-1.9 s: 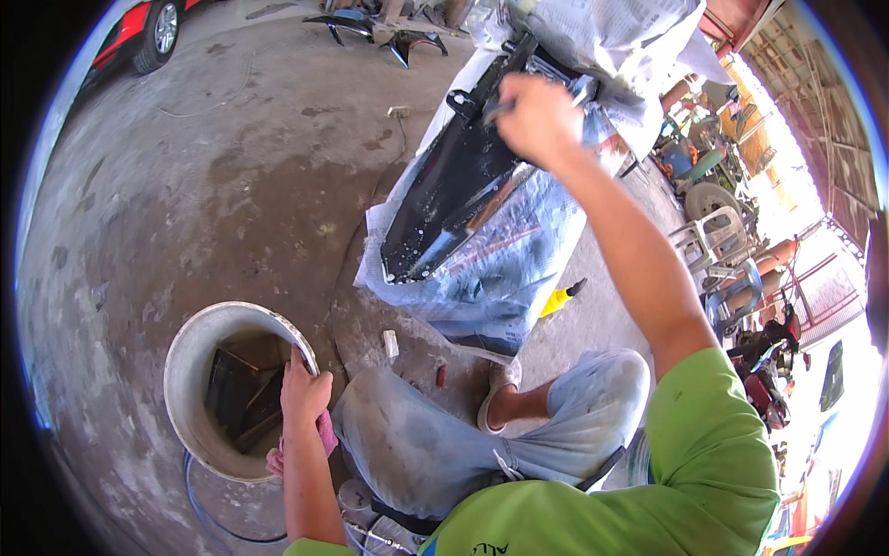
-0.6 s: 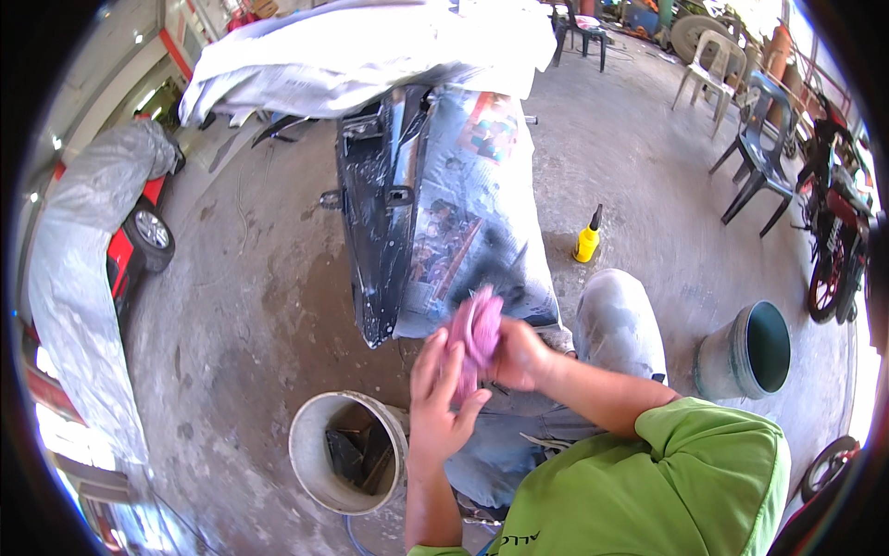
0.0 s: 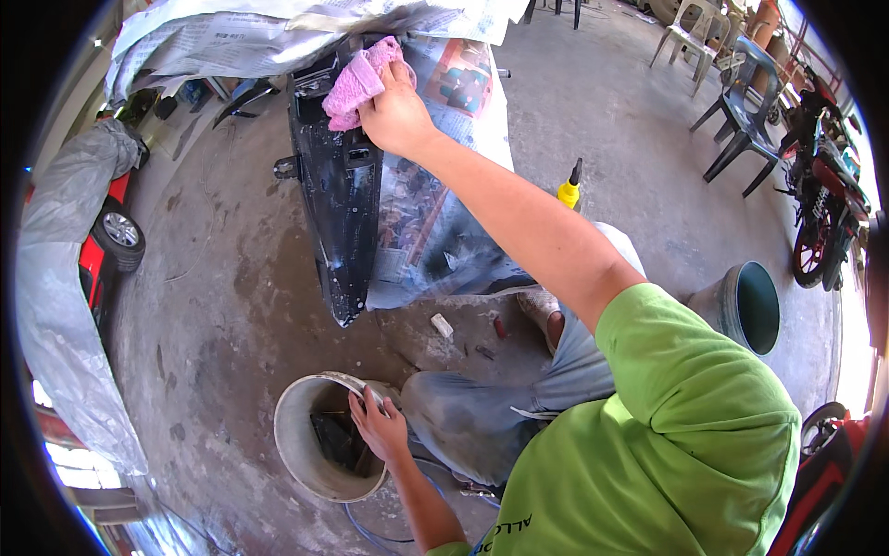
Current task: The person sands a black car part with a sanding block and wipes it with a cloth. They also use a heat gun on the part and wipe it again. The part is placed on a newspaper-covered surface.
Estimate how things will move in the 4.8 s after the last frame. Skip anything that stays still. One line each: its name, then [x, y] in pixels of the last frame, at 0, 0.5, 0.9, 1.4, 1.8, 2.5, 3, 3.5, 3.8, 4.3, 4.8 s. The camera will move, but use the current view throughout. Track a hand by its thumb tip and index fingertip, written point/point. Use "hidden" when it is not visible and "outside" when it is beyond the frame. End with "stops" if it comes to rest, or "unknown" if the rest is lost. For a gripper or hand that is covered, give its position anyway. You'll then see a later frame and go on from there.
pink cloth: [361, 82] [437, 74] [381, 145] [363, 298] [313, 154] [338, 266] [311, 166] [359, 339] [385, 396] [321, 155] [277, 116]
left hand: [389, 400]/[370, 386] [389, 398]/[375, 386] [388, 398]/[374, 388] [387, 402]/[374, 388] [385, 404]/[375, 390] [388, 404]/[378, 390] [391, 400]/[379, 390] [382, 405]/[365, 397] [371, 421]/[351, 396] [350, 174]/[316, 147] [262, 84]/[278, 80]
right hand: [361, 98]/[372, 57] [438, 55]/[419, 31] [393, 171]/[377, 123] [371, 354]/[344, 329] [315, 185]/[294, 144] [345, 320]/[330, 300] [320, 192]/[297, 161] [390, 371]/[356, 360] [389, 427]/[363, 384] [472, 371]/[452, 351] [495, 407]/[467, 390]

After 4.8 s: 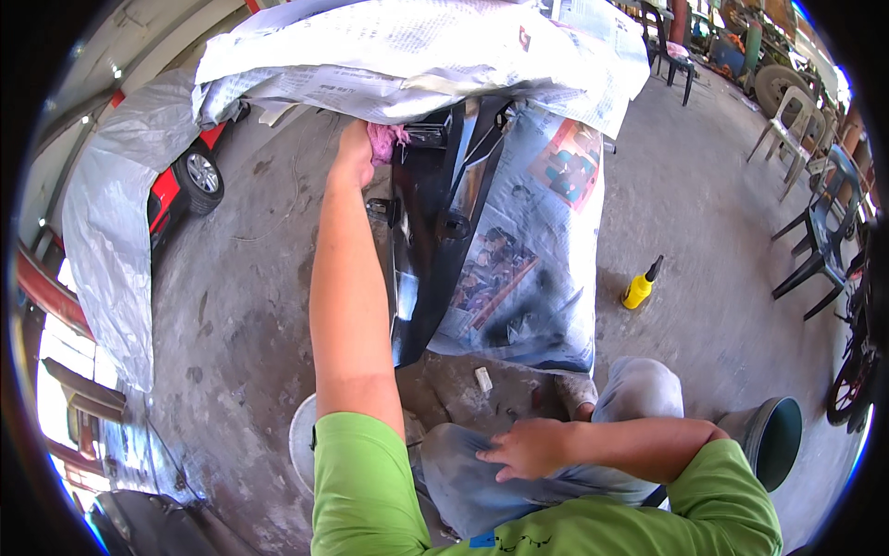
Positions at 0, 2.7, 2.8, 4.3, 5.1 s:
pink cloth: [383, 142] [371, 457] [369, 460] [390, 459] [391, 453]
orange heat gun: hidden [622, 473] [621, 472] [703, 348] [576, 420]
left hand: [374, 106]/[392, 105] [354, 453]/[349, 445] [358, 454]/[353, 446] [403, 465]/[370, 448] [400, 458]/[372, 444]
right hand: [503, 478]/[485, 453] [576, 479]/[592, 469] [577, 478]/[594, 468] [665, 392]/[675, 383] [598, 449]/[611, 421]

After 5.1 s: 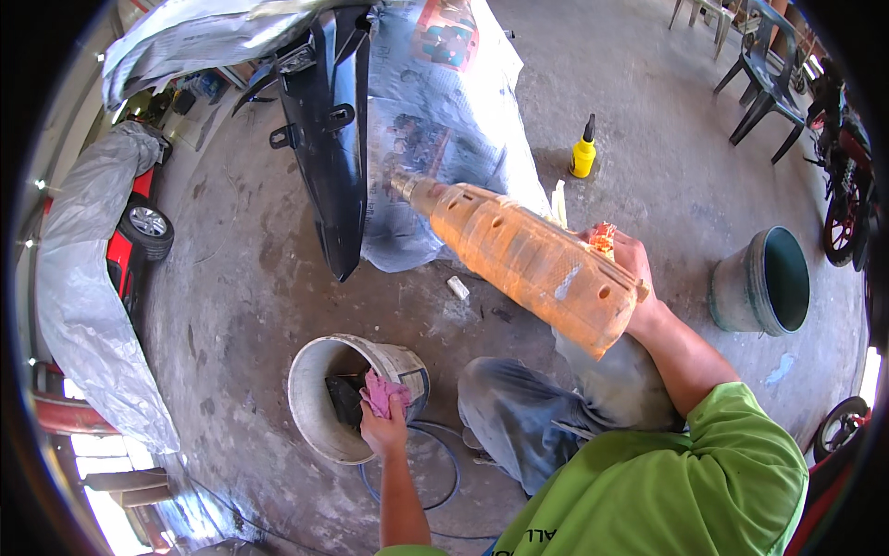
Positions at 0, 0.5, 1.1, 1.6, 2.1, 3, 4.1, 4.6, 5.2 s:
orange heat gun: [528, 264] [548, 263] [550, 271] [550, 273] [546, 220] [568, 166] [521, 241] [531, 240] [513, 257]
right hand: [567, 290]/[566, 253] [582, 281]/[582, 252] [586, 277]/[590, 246] [588, 271]/[588, 242] [580, 242]/[582, 208] [566, 244]/[573, 206] [569, 284]/[571, 238] [579, 286]/[577, 259] [573, 294]/[570, 259]

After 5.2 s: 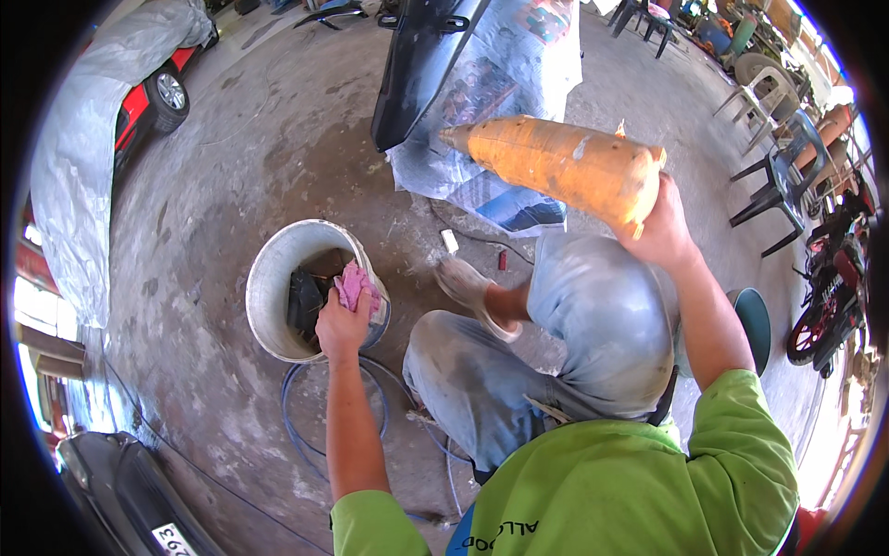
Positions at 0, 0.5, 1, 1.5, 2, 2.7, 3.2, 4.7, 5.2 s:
orange heat gun: [560, 164] [529, 192] [520, 213] [473, 240] [427, 272] [411, 277] [395, 268] [330, 26] outside
right hand: [599, 210]/[603, 181] [575, 206]/[575, 163] [536, 273]/[544, 227] [500, 322]/[492, 281] [464, 346]/[459, 280] [456, 349]/[446, 292] [422, 361]/[434, 296] [343, 107]/[362, 47] [312, 54]/[332, 3]

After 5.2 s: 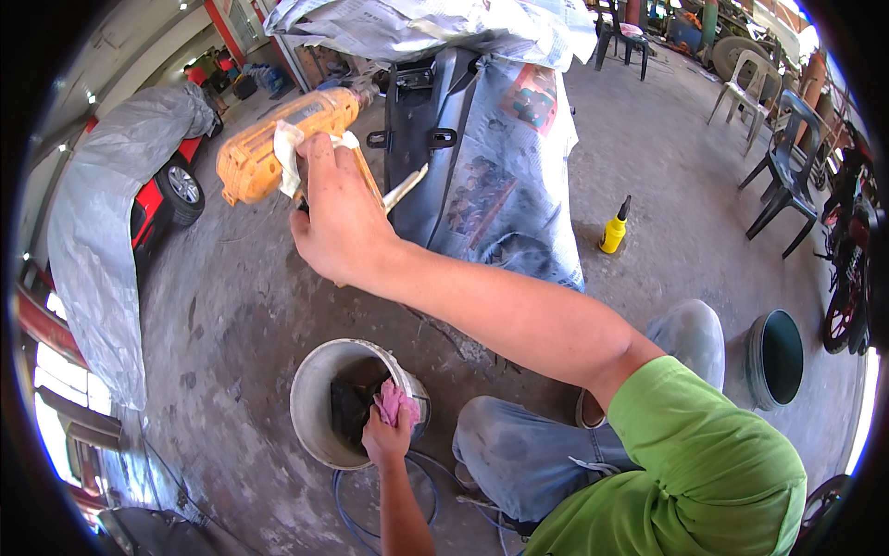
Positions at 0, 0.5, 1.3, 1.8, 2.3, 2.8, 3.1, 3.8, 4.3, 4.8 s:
pink cloth: [396, 403] [398, 402] hidden hidden hidden [395, 404] [388, 410] [382, 415] stops
orange heat gun: [289, 142] [287, 198] [289, 277] [305, 313] [325, 370] [568, 114] [602, 145] [605, 103] [585, 129] [596, 182]
left hand: [406, 405]/[381, 403] [407, 405]/[385, 404] [406, 410]/[389, 406] [406, 413]/[390, 405] [406, 418]/[386, 412] [399, 408]/[373, 403] [398, 412]/[367, 404] [392, 420]/[368, 412] [400, 424]/[367, 410] [399, 424]/[366, 415]
right hand: [308, 216]/[311, 156] [303, 276]/[307, 216] [323, 351]/[318, 290] [335, 381]/[333, 320] [370, 430]/[362, 371] [572, 181]/[590, 116] [621, 193]/[617, 154] [612, 147]/[601, 116] [605, 179]/[593, 145] [627, 202]/[611, 184]

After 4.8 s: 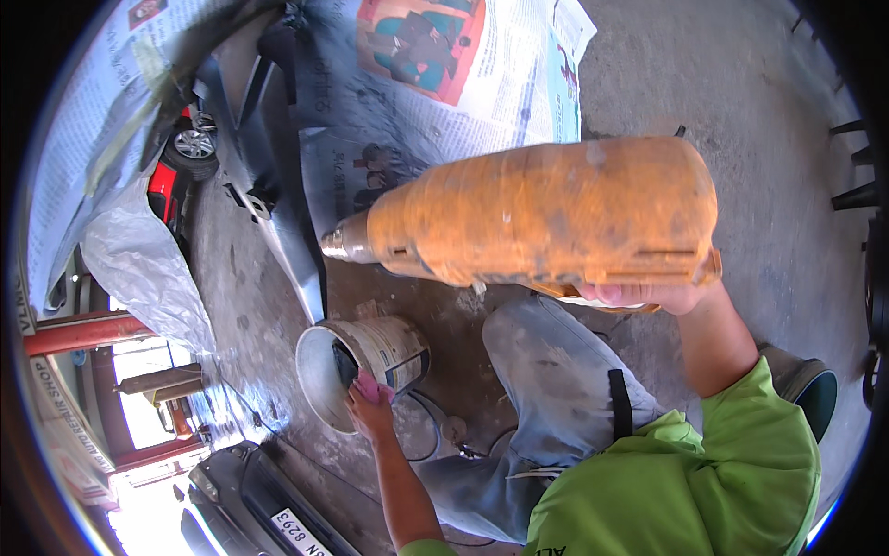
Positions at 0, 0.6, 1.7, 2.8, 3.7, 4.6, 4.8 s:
pink cloth: [369, 385] [368, 395] [319, 410] [350, 433] hidden [377, 473] [340, 421]
orange heat gun: [542, 215] [625, 258] hidden hidden hidden [698, 299] [698, 299]
black sandpaper block: hidden hidden [332, 372] [345, 366] [354, 361] [302, 175] [308, 141]
left hand: [383, 391]/[354, 384] [378, 392]/[353, 385] [326, 406]/[310, 417] [346, 445]/[358, 441] [460, 439]/[461, 439] [366, 453]/[359, 457] [322, 403]/[328, 411]
right hand: [598, 276]/[582, 213] [722, 318]/[687, 260] [541, 298]/[531, 281] [349, 361]/[350, 354] [365, 355]/[356, 339] [309, 205]/[281, 164] [305, 202]/[269, 157]

